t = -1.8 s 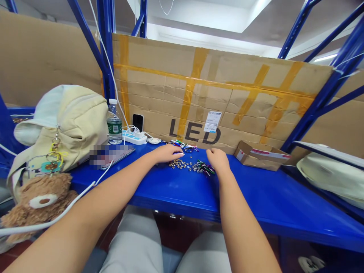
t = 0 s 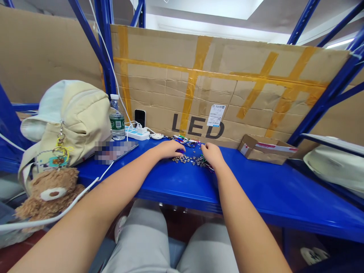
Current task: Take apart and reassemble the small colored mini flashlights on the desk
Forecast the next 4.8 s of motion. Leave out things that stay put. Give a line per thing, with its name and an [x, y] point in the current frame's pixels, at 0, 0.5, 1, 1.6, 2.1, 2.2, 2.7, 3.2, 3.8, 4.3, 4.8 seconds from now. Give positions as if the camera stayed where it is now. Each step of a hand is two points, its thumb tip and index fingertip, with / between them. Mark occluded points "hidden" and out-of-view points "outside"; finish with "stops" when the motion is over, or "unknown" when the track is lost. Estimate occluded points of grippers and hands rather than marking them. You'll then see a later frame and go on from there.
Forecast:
left hand: [182, 155]/[185, 153] [181, 154]/[182, 152] [168, 146]/[173, 145] [181, 142]/[181, 142] [183, 142]/[183, 142] [187, 138]/[186, 137] [188, 145]/[189, 144] [186, 142]/[189, 141] [188, 146]/[190, 143] stops
right hand: [201, 145]/[202, 151] [198, 152]/[200, 156] [198, 154]/[200, 156] [198, 155]/[198, 155] [198, 151]/[196, 153] [198, 147]/[196, 147] [192, 145]/[189, 149] [187, 146]/[185, 146] [190, 147]/[189, 148] [192, 147]/[189, 152] [190, 146]/[189, 147]

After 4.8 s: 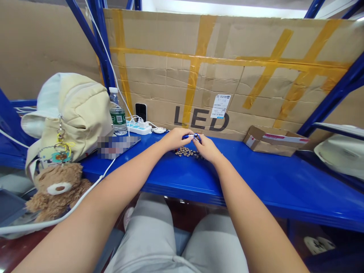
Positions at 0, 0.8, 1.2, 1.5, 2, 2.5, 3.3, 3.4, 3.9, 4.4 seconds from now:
blue mini flashlight: [190, 136] [190, 135] [188, 135] [190, 136] [196, 136] [207, 131] [196, 137] [196, 137] [195, 137] [182, 142]
left hand: [192, 138]/[196, 137] [194, 136]/[195, 138] [191, 137]/[195, 137] [192, 138]/[195, 139] [196, 139]/[195, 139] [207, 154]/[200, 152] [197, 142]/[192, 142] [197, 143]/[194, 142] [197, 138]/[194, 143] [186, 147]/[188, 145]
right hand: [193, 139]/[192, 140] [195, 136]/[195, 141] [194, 135]/[195, 139] [193, 138]/[195, 142] [200, 132]/[200, 140] [211, 130]/[209, 138] [197, 132]/[200, 146] [197, 133]/[200, 145] [196, 132]/[198, 144] [195, 142]/[204, 149]

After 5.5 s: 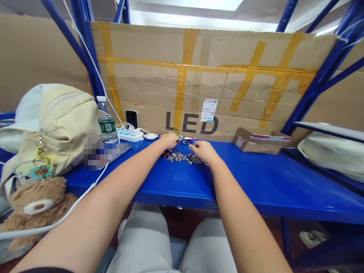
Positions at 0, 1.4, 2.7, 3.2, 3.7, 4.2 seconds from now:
black mini flashlight: hidden [184, 138] [183, 143] [184, 144] [186, 142] [192, 141]
left hand: [177, 143]/[179, 143] [188, 144]/[188, 140] [181, 144]/[180, 146] [181, 146]/[181, 148] [185, 145]/[187, 147] [184, 152]/[183, 155]
right hand: [190, 145]/[195, 152] [184, 137]/[183, 143] [184, 146]/[184, 146] [183, 147]/[185, 150] [187, 143]/[188, 147] [193, 138]/[194, 146]

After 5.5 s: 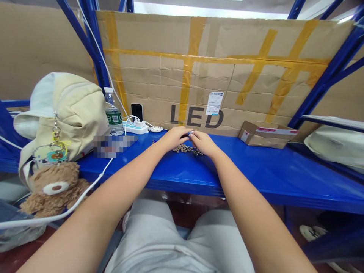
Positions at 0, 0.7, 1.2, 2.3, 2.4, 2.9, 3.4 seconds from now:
left hand: [189, 139]/[194, 131] [183, 146]/[186, 145] [174, 133]/[183, 134] [183, 133]/[183, 134] [184, 128]/[184, 129] [185, 131]/[185, 128] [190, 140]/[191, 132]
right hand: [190, 135]/[193, 142] [193, 138]/[197, 143] [192, 147]/[194, 149] [197, 135]/[196, 138] [198, 134]/[197, 136] [190, 137]/[191, 136] [193, 141]/[188, 130]

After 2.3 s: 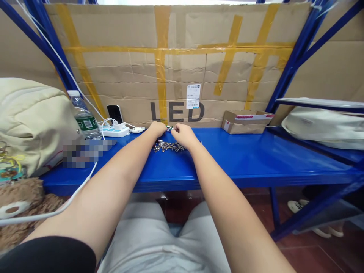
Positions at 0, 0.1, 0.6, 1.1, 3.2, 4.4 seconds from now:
red mini flashlight: hidden hidden [164, 129] [166, 133] [192, 113] hidden
left hand: [164, 131]/[164, 132] [164, 126]/[165, 127] [161, 129]/[162, 126] [168, 137]/[168, 129] [170, 134]/[170, 138] [169, 139]/[170, 141]
right hand: [174, 131]/[174, 134] [175, 130]/[175, 132] [168, 134]/[170, 133] [171, 138]/[165, 128] [191, 118]/[190, 126] [184, 153]/[184, 154]

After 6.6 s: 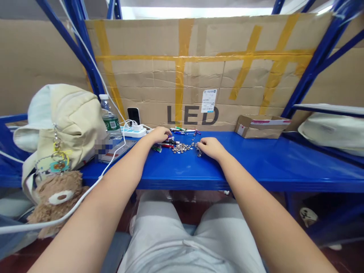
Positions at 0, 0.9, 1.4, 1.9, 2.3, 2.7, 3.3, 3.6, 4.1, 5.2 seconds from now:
blue mini flashlight: hidden [193, 131] [193, 134] [195, 136] [196, 136] [196, 137] [197, 136] [197, 134] [199, 135] [195, 137]
left hand: [166, 135]/[172, 135] [189, 131]/[188, 131] [195, 135]/[192, 138] [197, 136]/[193, 139] [197, 136]/[193, 140] [197, 137]/[193, 141] [199, 135]/[194, 141] [199, 133]/[194, 140] [200, 136]/[195, 144] [199, 142]/[198, 138]
right hand: [199, 143]/[204, 149] [194, 135]/[197, 128] [196, 136]/[192, 135] [199, 136]/[194, 138] [198, 139]/[195, 140] [197, 142]/[195, 142] [199, 136]/[195, 138] [197, 137]/[194, 136] [199, 139]/[197, 136] [201, 134]/[196, 141]

